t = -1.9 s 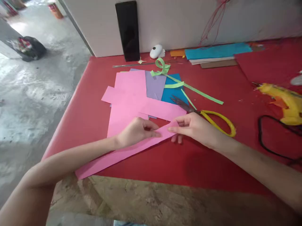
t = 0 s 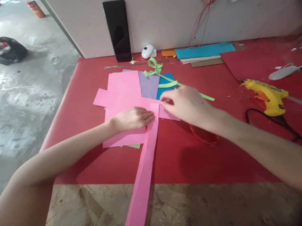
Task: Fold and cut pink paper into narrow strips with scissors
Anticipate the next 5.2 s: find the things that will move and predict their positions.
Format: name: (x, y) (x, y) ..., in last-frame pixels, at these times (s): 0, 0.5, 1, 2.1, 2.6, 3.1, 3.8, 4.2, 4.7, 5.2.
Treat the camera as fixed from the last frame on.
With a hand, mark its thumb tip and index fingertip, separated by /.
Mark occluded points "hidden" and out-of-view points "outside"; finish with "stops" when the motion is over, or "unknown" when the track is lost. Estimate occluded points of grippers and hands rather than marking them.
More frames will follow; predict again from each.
long folded pink paper strip: (146, 163) (145, 162) (144, 161) (145, 159) (146, 156) (145, 156) (144, 158) (142, 160) (155, 160) (168, 133)
right hand: (162, 103)/(162, 108) (165, 134)/(150, 130) (165, 135)/(149, 131) (165, 134)/(150, 131) (165, 133)/(150, 130) (166, 134)/(148, 131) (165, 137)/(148, 131) (166, 137)/(148, 130) (166, 126)/(171, 128) (177, 115)/(178, 121)

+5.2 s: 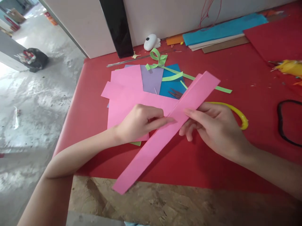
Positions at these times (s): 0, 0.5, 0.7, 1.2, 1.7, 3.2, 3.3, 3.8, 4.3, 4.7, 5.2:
long folded pink paper strip: (166, 132) (164, 135) (160, 140) (162, 141) (159, 139) (156, 168) (157, 168) (160, 172) (161, 169) (157, 166) (162, 171)
left hand: (174, 116)/(152, 128) (176, 129)/(166, 135) (180, 132)/(174, 138) (184, 132)/(176, 148) (181, 126)/(174, 144) (170, 141)/(176, 142) (167, 145)/(176, 142) (173, 151)/(171, 149) (171, 148)/(166, 147) (172, 144)/(172, 144) (166, 153)/(173, 149)
right hand: (176, 113)/(179, 119) (179, 113)/(190, 121) (178, 118)/(192, 127) (178, 121)/(178, 121) (177, 119)/(178, 120) (175, 129)/(186, 131) (173, 129)/(182, 132) (175, 131)/(177, 133) (176, 128)/(179, 129) (179, 125)/(182, 126) (179, 130)/(181, 129)

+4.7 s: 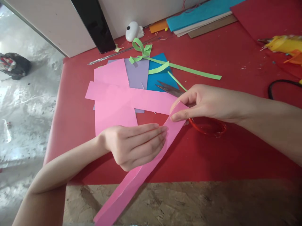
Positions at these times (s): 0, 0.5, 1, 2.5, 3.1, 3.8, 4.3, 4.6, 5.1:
long folded pink paper strip: (145, 168) (152, 174) (152, 173) (149, 162) (149, 163) (150, 162) (151, 160) (152, 160) (151, 162)
red and yellow handled scissors: (185, 95) (185, 95) (185, 95) (185, 95) (191, 97) (191, 93) (158, 85) (159, 84) (154, 84)
left hand: (161, 142)/(162, 142) (154, 153)/(162, 147) (156, 148)/(162, 145) (147, 117)/(148, 121) (147, 117)/(146, 121) (148, 121)/(149, 124) stops
right hand: (165, 121)/(170, 121) (166, 126)/(170, 125) (165, 123)/(172, 125) (186, 110)/(173, 109) (191, 110)/(196, 94) (174, 113)/(193, 101) (146, 98)/(158, 91) (149, 95)/(158, 86) (145, 98)/(151, 84)

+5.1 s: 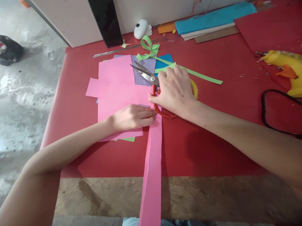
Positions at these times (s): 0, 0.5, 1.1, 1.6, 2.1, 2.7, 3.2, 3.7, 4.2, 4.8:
long folded pink paper strip: (153, 157) (156, 157) (156, 158) (156, 160) (155, 159) (137, 142) (141, 136) (144, 138) (138, 139) (113, 134)
red and yellow handled scissors: (159, 82) (160, 83) (162, 77) (162, 69) (178, 69) stops
left hand: (153, 119)/(151, 121) (153, 119)/(151, 121) (153, 119)/(152, 121) (152, 119)/(152, 120) (152, 116)/(152, 119) (151, 96)/(160, 102) (170, 114)/(164, 123) (172, 115)/(164, 127) (164, 118)/(159, 128) (142, 134)/(144, 138)
right hand: (149, 95)/(157, 82) (151, 93)/(158, 83) (151, 89)/(160, 77) (152, 81)/(162, 70) (166, 76)/(175, 67) (169, 95)/(175, 101) (174, 109)/(180, 116) (170, 112)/(179, 120) (169, 112)/(176, 116) (168, 132)/(168, 138)

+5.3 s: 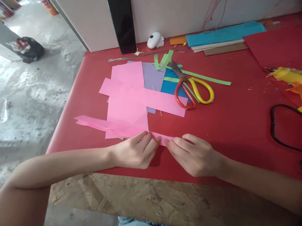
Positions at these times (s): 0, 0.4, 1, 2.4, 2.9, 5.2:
long folded pink paper strip: (130, 132) (127, 132) (124, 132) (121, 131) (122, 131) (131, 116)
red and yellow handled scissors: (185, 79) (185, 79) (185, 79) (186, 80) (217, 83) (203, 116)
right hand: (173, 149)/(172, 151) (172, 149)/(171, 151) (177, 152)/(171, 149) (180, 92)/(187, 84) (211, 88)/(210, 87) (191, 115)/(178, 104)

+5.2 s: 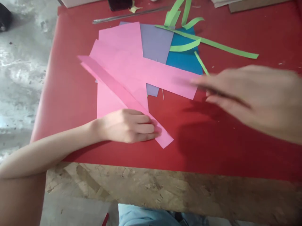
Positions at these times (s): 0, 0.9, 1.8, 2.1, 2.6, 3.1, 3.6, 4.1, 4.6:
long folded pink paper strip: (126, 99) (128, 92) stops
red and yellow handled scissors: (226, 95) (198, 108) (192, 110) (191, 106) (193, 105) (198, 107) (209, 102) (206, 106) (203, 111)
left hand: (153, 131)/(158, 134) (147, 129)/(154, 135) stops
right hand: (205, 95)/(188, 82) (196, 115)/(172, 115) (186, 130)/(174, 129) (176, 127)/(169, 129) (178, 122)/(173, 127) (180, 125)/(174, 129) (189, 120)/(180, 122) (184, 119)/(179, 122) (181, 125)/(177, 130)

